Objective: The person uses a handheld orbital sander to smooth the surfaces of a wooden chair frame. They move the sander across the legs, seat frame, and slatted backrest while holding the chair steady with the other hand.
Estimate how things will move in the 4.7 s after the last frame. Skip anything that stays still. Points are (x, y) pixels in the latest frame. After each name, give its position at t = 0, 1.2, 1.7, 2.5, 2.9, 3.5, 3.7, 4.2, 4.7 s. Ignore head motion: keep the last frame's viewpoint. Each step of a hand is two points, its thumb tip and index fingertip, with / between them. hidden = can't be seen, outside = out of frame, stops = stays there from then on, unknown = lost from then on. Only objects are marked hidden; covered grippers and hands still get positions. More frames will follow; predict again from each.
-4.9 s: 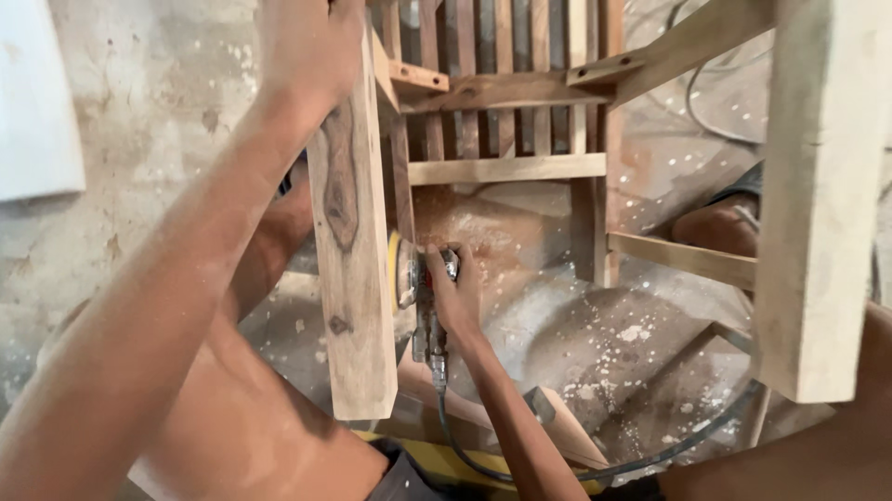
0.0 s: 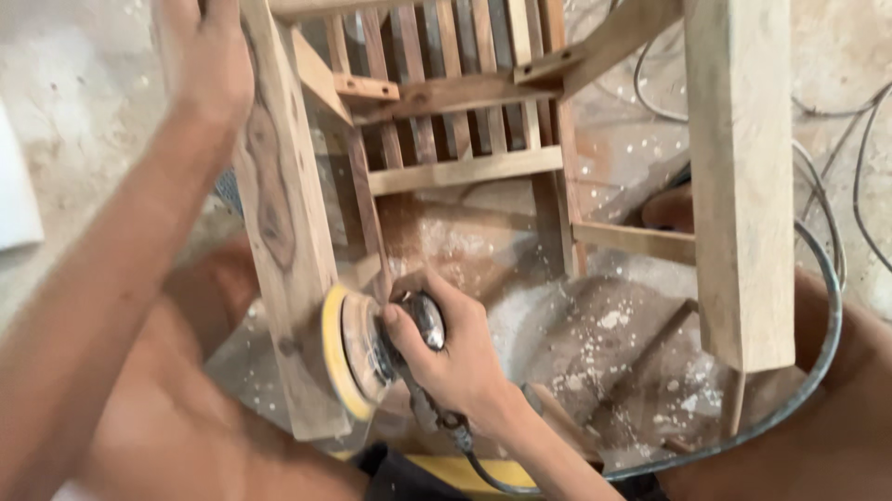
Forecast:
orbital sander with yellow pad and air hose: (376, 345) (331, 342) (249, 33) (267, 206) (328, 379) (299, 290) (227, 138) outside outside
right hand: (389, 311)/(397, 301) (312, 326)/(304, 270) (238, 33)/outside (250, 207)/(234, 87) (297, 365)/(268, 298) (291, 290)/(287, 238) (196, 116)/(184, 58) outside outside

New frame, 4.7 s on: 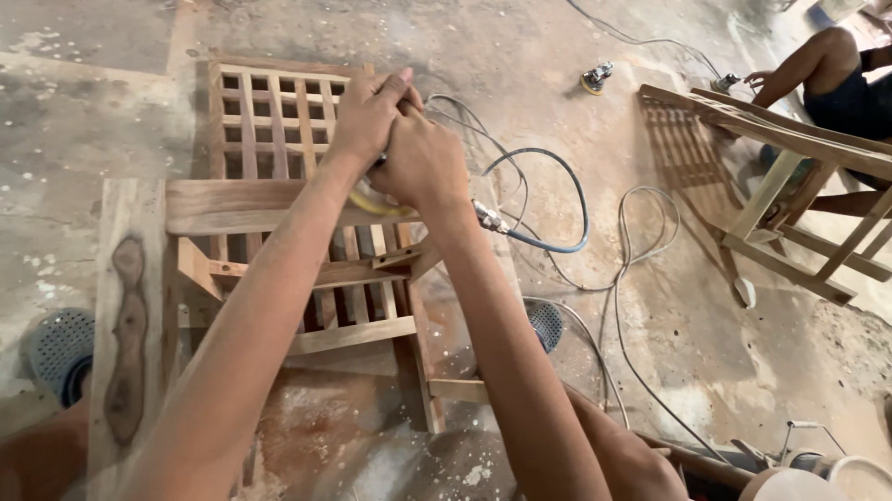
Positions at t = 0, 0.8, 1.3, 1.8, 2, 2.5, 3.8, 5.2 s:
orbital sander with yellow pad and air hose: (386, 184) (321, 180) (229, 179) (357, 175) (404, 177) (370, 194) (365, 192) (256, 208)
left hand: (405, 72)/(414, 109) (335, 58)/(349, 97) (204, 43)/(231, 83) (369, 57)/(380, 94) (427, 69)/(435, 103) (386, 78)/(398, 112) (378, 81)/(389, 112) (278, 134)/(265, 146)
right hand: (381, 161)/(391, 134) (320, 147)/(327, 126) (214, 132)/(217, 101) (350, 145)/(357, 120) (400, 152)/(409, 128) (363, 162)/(375, 131) (353, 160)/(369, 133) (237, 161)/(243, 151)

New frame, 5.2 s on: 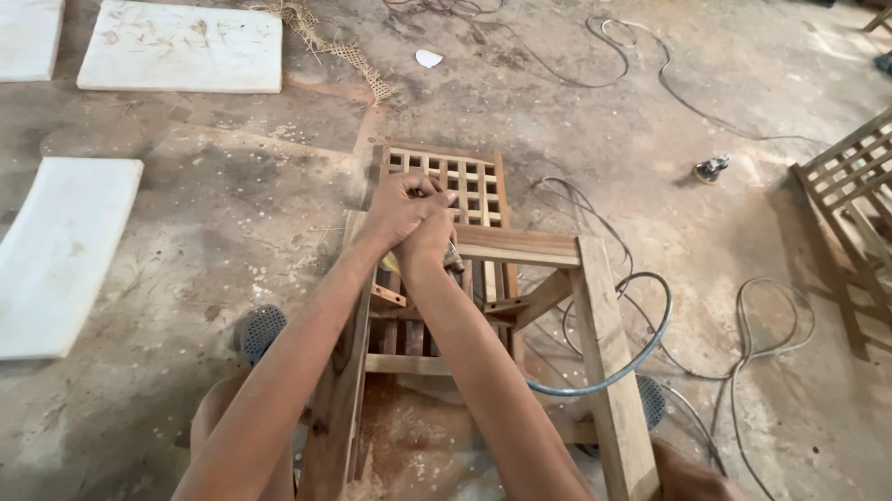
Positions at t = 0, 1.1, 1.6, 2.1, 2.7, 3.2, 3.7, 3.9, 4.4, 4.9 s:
orbital sander with yellow pad and air hose: (415, 250) (541, 220) (510, 246) (415, 247) (470, 227) (554, 248) (627, 428) (626, 481) outside outside
left hand: (447, 199)/(436, 206) (606, 204)/(602, 196) (568, 214)/(565, 208) (433, 193)/(434, 181) (495, 174)/(497, 165) (579, 200)/(584, 195) (693, 413)/(697, 411) (710, 492)/(718, 485) outside (358, 305)/(337, 265)
right hand: (404, 217)/(409, 210) (554, 212)/(557, 202) (523, 234)/(526, 221) (410, 221)/(411, 201) (459, 204)/(465, 191) (536, 222)/(543, 206) (616, 423)/(629, 400) (625, 486)/(638, 467) outside outside

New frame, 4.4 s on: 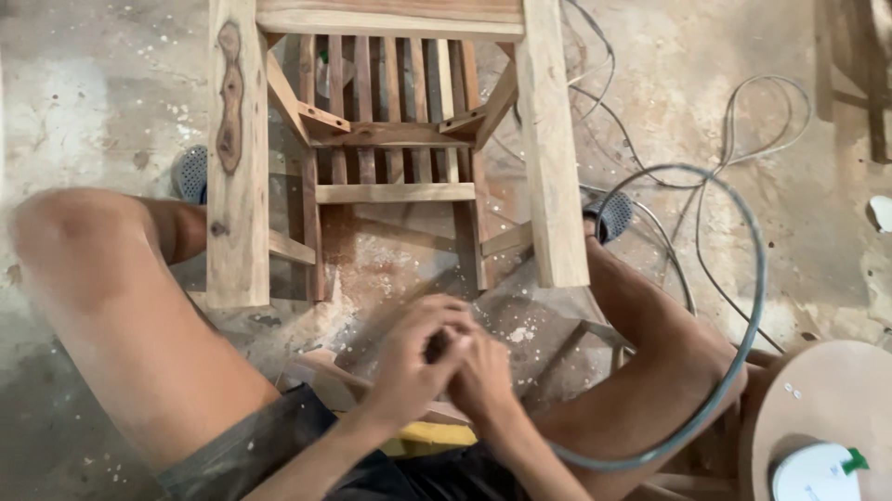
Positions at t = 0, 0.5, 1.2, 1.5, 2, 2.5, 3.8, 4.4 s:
orbital sander with yellow pad and air hose: (443, 356) (392, 341) (422, 285) (453, 311) (486, 302) (495, 306) (488, 291) (489, 293)
left hand: (468, 336)/(473, 329) (258, 102)/(222, 54) (286, 265)/(285, 199) (305, 266)/(310, 208) (312, 190)/(296, 140) (308, 202)/(291, 149) (303, 214)/(297, 143) (306, 208)/(298, 139)
right hand: (440, 339)/(435, 324) (376, 351)/(391, 313) (411, 301)/(434, 270) (432, 319)/(469, 297) (477, 310)/(504, 286) (484, 313)/(507, 289) (481, 292)/(511, 274) (482, 297)/(508, 278)

